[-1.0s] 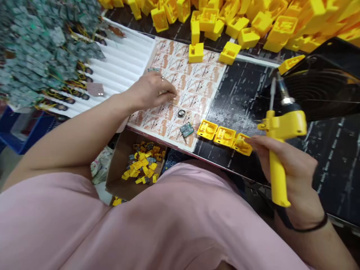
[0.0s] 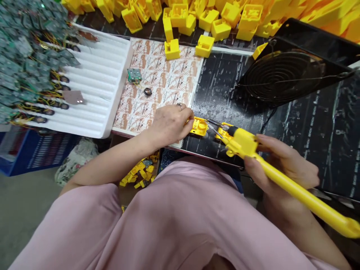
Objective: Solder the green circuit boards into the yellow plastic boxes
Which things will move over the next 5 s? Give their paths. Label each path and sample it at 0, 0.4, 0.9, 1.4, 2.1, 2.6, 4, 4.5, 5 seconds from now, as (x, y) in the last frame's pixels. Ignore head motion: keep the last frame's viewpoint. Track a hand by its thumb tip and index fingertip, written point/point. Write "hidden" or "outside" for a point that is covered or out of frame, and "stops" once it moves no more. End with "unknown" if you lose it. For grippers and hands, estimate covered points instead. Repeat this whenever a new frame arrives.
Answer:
yellow soldering gun: (256, 156) (238, 154) (256, 154) (256, 155) (254, 162) (253, 151) (255, 136) (241, 124) (261, 139)
yellow plastic box: (199, 127) (200, 127) (200, 127) (199, 127) (201, 127) (197, 127) (196, 129) (191, 125) (191, 125)
yellow plastic box: (225, 133) (225, 133) (225, 133) (225, 133) (225, 133) (225, 133) (225, 134) (218, 131) (209, 128)
green circuit board with buzzer: (134, 76) (134, 76) (134, 76) (134, 76) (134, 76) (134, 76) (134, 76) (145, 83) (157, 90)
left hand: (190, 118)/(187, 119) (191, 119)/(188, 120) (191, 118)/(187, 120) (189, 121)/(190, 124) (192, 124)/(186, 127) (191, 126)/(187, 128) (189, 120)/(190, 116) (145, 77)/(142, 77) (178, 104)/(179, 107)
right hand: (239, 154)/(251, 137) (224, 155)/(238, 159) (242, 154)/(254, 158) (242, 154)/(258, 139) (247, 166)/(251, 163) (247, 157)/(252, 141) (237, 146)/(235, 134) (225, 141)/(224, 126) (237, 151)/(241, 133)

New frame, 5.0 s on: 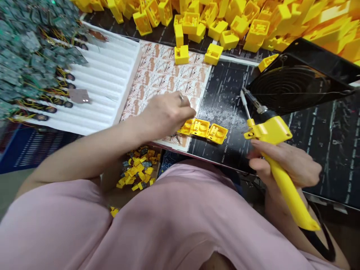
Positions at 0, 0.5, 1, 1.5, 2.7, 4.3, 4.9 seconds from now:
yellow soldering gun: (270, 146) (284, 168) (263, 166) (279, 168) (271, 169) (287, 136) (229, 91)
yellow plastic box: (217, 133) (219, 135) (221, 135) (222, 135) (226, 136) (220, 140) (220, 140)
yellow plastic box: (213, 54) (213, 54) (213, 54) (213, 54) (213, 54) (215, 102) (216, 101)
green circuit board with buzzer: (166, 93) (180, 102) (182, 103) (183, 103) (185, 105) (195, 133) (195, 133)
left hand: (188, 109)/(187, 111) (208, 125)/(203, 126) (208, 128)/(204, 128) (207, 127)/(203, 129) (209, 132)/(202, 134) (208, 88)/(210, 86) (182, 108)/(182, 108)
right hand: (245, 157)/(250, 140) (268, 165)/(287, 150) (245, 165)/(260, 170) (260, 165)/(273, 165) (259, 172)/(271, 174) (261, 148)/(272, 127) (212, 109)/(216, 90)

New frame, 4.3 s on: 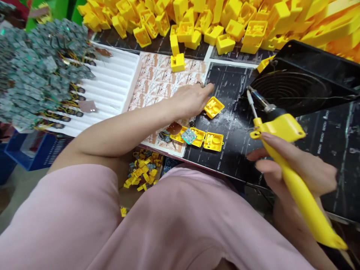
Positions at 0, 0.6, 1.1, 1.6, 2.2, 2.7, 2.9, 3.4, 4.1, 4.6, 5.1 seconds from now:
yellow soldering gun: (278, 149) (225, 98) (248, 129) (278, 167) (244, 164) (259, 164) (263, 164) (247, 159) (261, 159) (295, 165) (276, 164)
yellow plastic box: (196, 137) (196, 137) (196, 137) (196, 137) (196, 137) (196, 137) (196, 137) (196, 137) (196, 137) (196, 147) hidden
yellow plastic box: (213, 142) (213, 142) (213, 142) (213, 142) (213, 142) (213, 142) (213, 142) (213, 142) (213, 142) (213, 142) (144, 183)
yellow plastic box: (213, 107) (211, 107) (204, 127) (208, 126) (209, 126) (209, 127) (207, 127) (208, 126) (208, 127) (208, 129) hidden
left hand: (205, 94)/(208, 92) (178, 115)/(179, 115) (185, 118)/(188, 119) (194, 124)/(197, 125) (196, 125)/(198, 127) (197, 125)/(197, 127) (200, 122)/(199, 124) (199, 119)/(198, 119) (199, 120)/(198, 121) (211, 146)/(225, 122) (132, 174)/(136, 165)
right hand: (254, 159)/(261, 139) (209, 115)/(212, 96) (221, 136)/(225, 126) (256, 163)/(284, 146) (228, 165)/(240, 167) unknown

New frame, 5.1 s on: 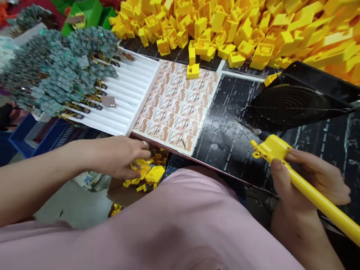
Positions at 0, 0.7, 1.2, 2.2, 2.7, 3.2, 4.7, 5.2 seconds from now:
yellow soldering gun: (281, 164) (290, 157) (272, 149) (242, 136) (264, 135) (237, 116) (238, 113) (272, 115)
yellow plastic box: (193, 71) (193, 71) (193, 71) (193, 71) (176, 122) (187, 140) stops
yellow plastic box: (192, 56) (192, 56) (192, 56) (192, 56) (192, 56) (192, 56) (206, 116) (206, 119)
yellow plastic box: hidden hidden (204, 132) (202, 142) stops
yellow plastic box: hidden hidden (229, 128) (224, 142) (222, 145) stops
yellow plastic box: hidden hidden (220, 112) (220, 112) (220, 112) (219, 113) (224, 122) (225, 128)
left hand: (142, 166)/(146, 158) (217, 59)/(217, 54) (202, 141)/(216, 127) (203, 146)/(209, 132) (189, 131)/(188, 112) (175, 122)/(177, 117) (205, 110)/(202, 105) (238, 70)/(239, 58)
right hand: (265, 157)/(289, 149) (276, 155)/(308, 146) unknown

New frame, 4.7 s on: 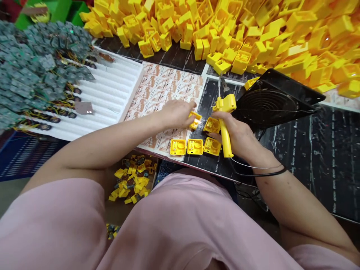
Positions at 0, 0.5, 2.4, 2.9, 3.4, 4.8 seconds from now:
yellow soldering gun: (224, 117) (254, 119) (242, 144) (238, 143) (235, 142) (230, 140)
yellow plastic box: (222, 67) (222, 64) (212, 137) (214, 137) (215, 134) (220, 133)
bunch of green circuit boards: hidden hidden (56, 69) (8, 48) (152, 97) (152, 97)
left hand: (193, 114)/(190, 109) (220, 75)/(220, 64) (98, 78)/(89, 67) (19, 36)/(15, 41) (127, 69)/(117, 42) outside
right hand: (211, 133)/(212, 117) (227, 133)/(233, 117) (224, 151)/(226, 131) (220, 144)/(225, 129) (219, 143)/(221, 131) (216, 143)/(218, 135)

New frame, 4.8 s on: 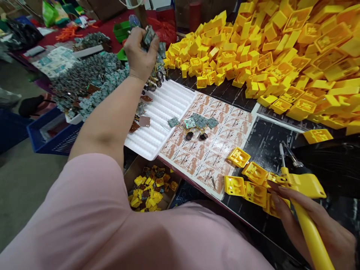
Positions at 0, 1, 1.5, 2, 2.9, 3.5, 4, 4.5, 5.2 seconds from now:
yellow soldering gun: (298, 200) (299, 194) (300, 194) (299, 197) (297, 217) (275, 197) (313, 228) (307, 244) (299, 266)
yellow plastic box: (234, 186) (234, 186) (234, 186) (234, 186) (238, 189) (242, 193) (242, 193) (244, 191) (246, 193)
bunch of green circuit boards: (152, 43) (208, 103) stops
right hand: (273, 194)/(278, 186) (282, 193)/(282, 188) (282, 195)/(279, 187) (280, 194)/(279, 181) (254, 203)/(265, 208) (241, 204)/(247, 193) (260, 216)/(268, 205) unknown

